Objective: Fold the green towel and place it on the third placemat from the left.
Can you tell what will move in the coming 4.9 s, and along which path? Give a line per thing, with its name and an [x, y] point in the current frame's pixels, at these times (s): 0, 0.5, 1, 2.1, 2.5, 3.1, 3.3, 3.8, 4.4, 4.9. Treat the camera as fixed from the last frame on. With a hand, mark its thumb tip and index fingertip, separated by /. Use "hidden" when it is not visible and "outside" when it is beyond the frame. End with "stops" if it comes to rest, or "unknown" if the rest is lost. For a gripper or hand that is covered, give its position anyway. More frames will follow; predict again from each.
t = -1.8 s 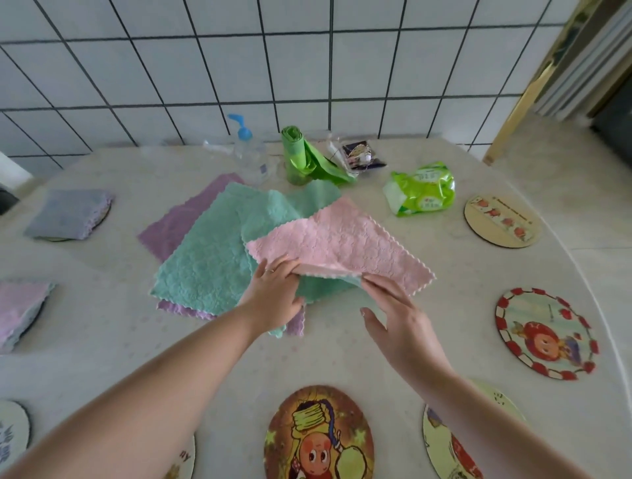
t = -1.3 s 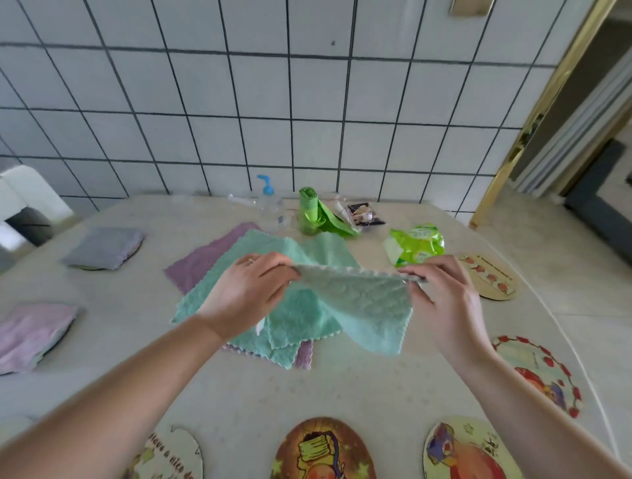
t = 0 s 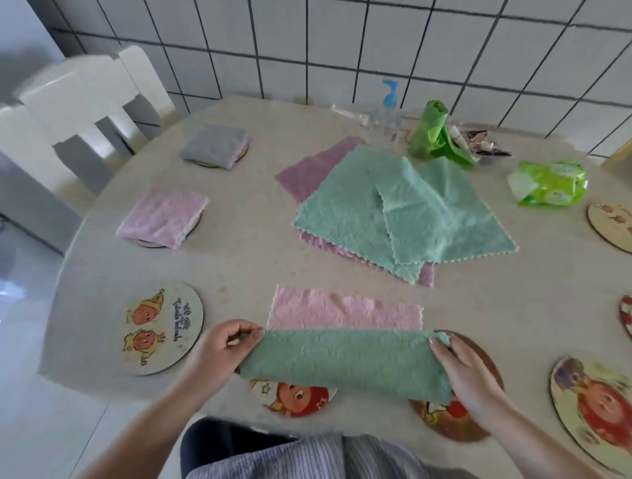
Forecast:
green and pink two-sided towel: [344, 351] [346, 339] [348, 338] [347, 336] [349, 332] [348, 337] [348, 337] [344, 331] [345, 333] [344, 320]
left hand: [260, 330]/[264, 333] [275, 299]/[279, 295] [282, 289]/[278, 294] [284, 281]/[281, 285] [326, 330]/[345, 305] [327, 344]/[319, 310] [308, 342]/[302, 308] [348, 380]/[351, 378] [345, 376]/[348, 380] [306, 343]/[315, 344]
right hand: [427, 336]/[425, 352] [425, 321]/[426, 338] [421, 315]/[422, 334] [418, 304]/[426, 303] [367, 335]/[368, 302] [377, 356]/[393, 329] [393, 356]/[408, 327] [361, 294]/[355, 285] [352, 300]/[353, 296] [364, 287]/[368, 283]

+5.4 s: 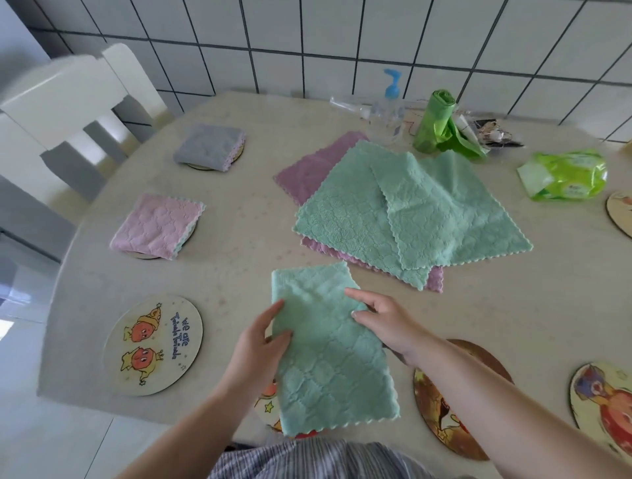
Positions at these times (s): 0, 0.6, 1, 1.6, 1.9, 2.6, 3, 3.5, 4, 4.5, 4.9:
green and pink two-sided towel: [331, 346] [319, 348] [322, 365] [318, 332] [317, 320] [315, 311] [315, 311] [315, 309] [316, 310] [316, 309] [318, 304]
left hand: [288, 330]/[285, 298] [286, 389]/[291, 358] [269, 429]/[293, 401] [286, 381]/[285, 368] [280, 324]/[284, 328] [282, 293]/[272, 277] [280, 285]/[280, 282] [280, 274]/[277, 277] [281, 277]/[281, 279] [280, 275]/[278, 279] [305, 304]/[308, 283]
right hand: [352, 313]/[343, 287] [349, 377]/[340, 336] [374, 399]/[351, 393] [357, 361]/[350, 359] [353, 310]/[345, 311] [341, 282]/[346, 275] [342, 279]/[348, 281] [344, 272]/[349, 277] [339, 275]/[339, 273] [341, 269]/[349, 277] [332, 283]/[330, 269]

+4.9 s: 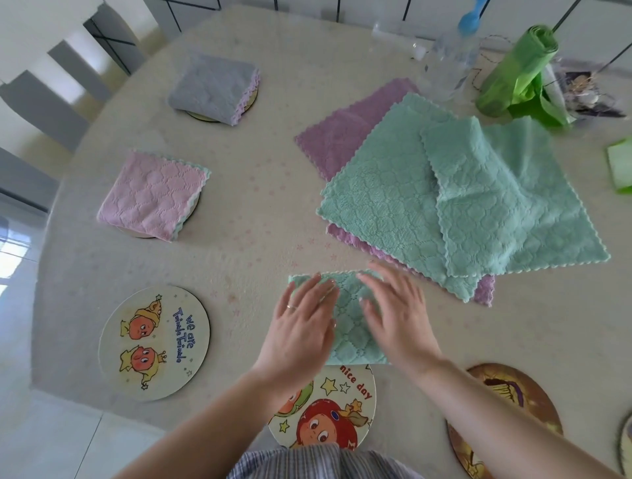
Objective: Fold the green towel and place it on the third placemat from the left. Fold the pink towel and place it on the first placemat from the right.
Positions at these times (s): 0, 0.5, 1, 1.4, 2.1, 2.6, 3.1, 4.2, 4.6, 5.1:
green and pink two-sided towel: [346, 317] [343, 318] [339, 318] [296, 333] [158, 344] [156, 343] [167, 341] [194, 320] stops
pink and green two-sided towel: [508, 201] [508, 201] [508, 201] [508, 201] [508, 201] [508, 201] [508, 201] [508, 201] [499, 187] [516, 166]
left hand: [331, 317]/[335, 287] [325, 322]/[307, 275] [299, 321]/[284, 295] [249, 326]/[255, 312] [110, 330]/[121, 315] [108, 331]/[106, 299] [151, 368]/[160, 322] [483, 296]/[483, 273] [478, 264]/[478, 239] [475, 187]/[485, 172]
right hand: [365, 295]/[361, 273] [362, 319]/[373, 279] [374, 314]/[380, 297] [326, 335]/[335, 323] [180, 345]/[197, 336] [180, 344]/[209, 319] [166, 381]/[191, 339] [547, 302]/[537, 289] [554, 273]/[551, 259] outside

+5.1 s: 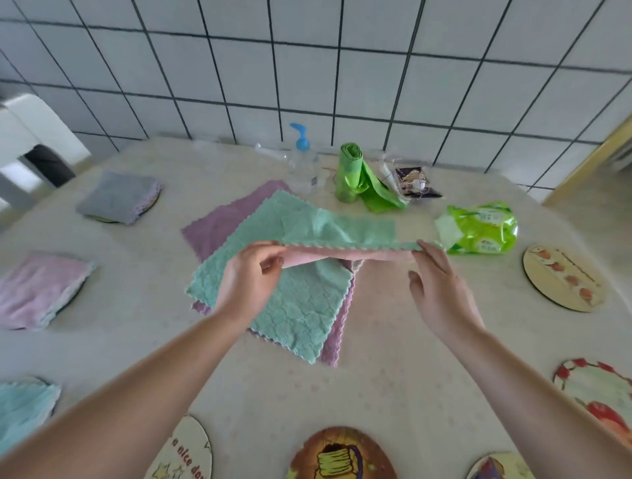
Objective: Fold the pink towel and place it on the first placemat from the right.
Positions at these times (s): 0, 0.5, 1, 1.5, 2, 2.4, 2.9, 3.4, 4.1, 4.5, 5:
pink and green two-sided towel: [346, 240] [268, 216] [202, 180] [170, 361] [178, 440] [193, 434] [203, 425] [207, 421] [209, 420] [191, 424] [201, 422]
left hand: [276, 259]/[284, 247] [117, 173]/[114, 171] outside outside [51, 439]/[41, 453] [88, 398]/[91, 392] [114, 366]/[120, 350] [128, 359]/[128, 341] [136, 354]/[130, 336] [146, 430]/[172, 393] [124, 444]/[140, 391]
right hand: [414, 275]/[411, 254] [344, 185]/[340, 149] [233, 153]/[235, 129] [205, 413]/[190, 441] [215, 474]/outside [242, 447]/[244, 456] [259, 418]/[258, 421] [264, 407]/[264, 410] [267, 401]/[268, 406] [159, 431]/[192, 392] [188, 456]/[225, 418]

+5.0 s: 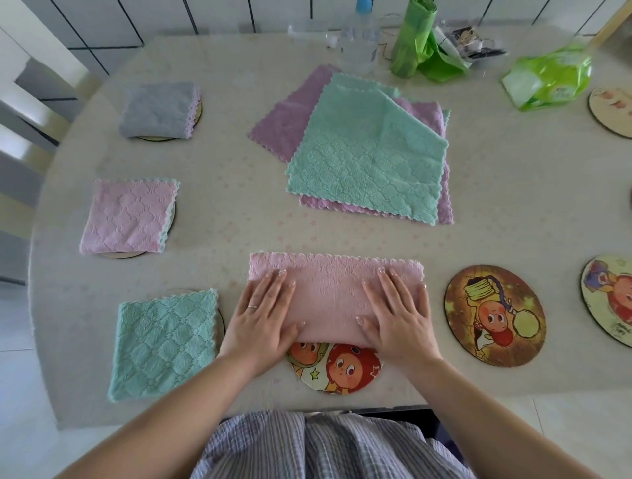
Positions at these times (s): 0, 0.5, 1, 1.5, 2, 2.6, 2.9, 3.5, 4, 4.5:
pink and green two-sided towel: [336, 299] [331, 298] [329, 301] [331, 303] [339, 324] [328, 327] [330, 333] [332, 332] [325, 287] [324, 280]
left hand: [301, 317]/[286, 281] [322, 348]/[335, 343] [331, 339]/[339, 330] [327, 341]/[338, 330] [281, 330]/[299, 324] [280, 352]/[298, 326] [283, 360]/[304, 338] [295, 394]/[321, 356] [296, 293]/[293, 277] [300, 289]/[289, 256]
right hand: [361, 312]/[370, 284] [378, 286]/[374, 266] [341, 257]/[333, 249] [341, 264]/[340, 260] [368, 294]/[352, 267] [362, 322]/[350, 294] [373, 340]/[350, 327] [389, 369]/[368, 354] [365, 283]/[363, 297] [354, 261]/[360, 250]

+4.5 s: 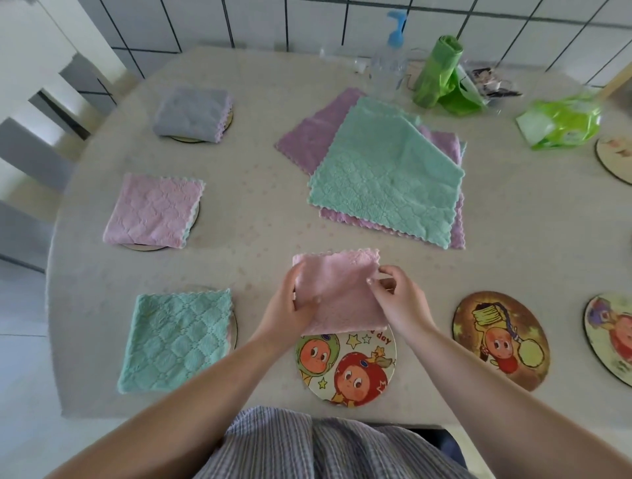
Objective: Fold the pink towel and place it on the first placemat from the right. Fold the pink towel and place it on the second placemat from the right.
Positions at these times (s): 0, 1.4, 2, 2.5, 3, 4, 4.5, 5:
pink and green two-sided towel: [339, 291] [337, 288] [332, 291] [336, 291] [346, 303] [346, 349] [350, 350] [362, 358]
left hand: [315, 297]/[307, 264] [326, 297]/[300, 254] [325, 281]/[302, 243] [297, 305]/[287, 270] [312, 297]/[322, 286] [325, 366]/[330, 327] [332, 343]/[339, 312] [407, 265]/[402, 234]
right hand: [369, 275]/[375, 265] [368, 268]/[363, 243] [344, 296]/[353, 263] [377, 299]/[383, 266] [381, 308]/[376, 283] [370, 370]/[360, 336] [382, 360]/[371, 329] [439, 273]/[432, 251]

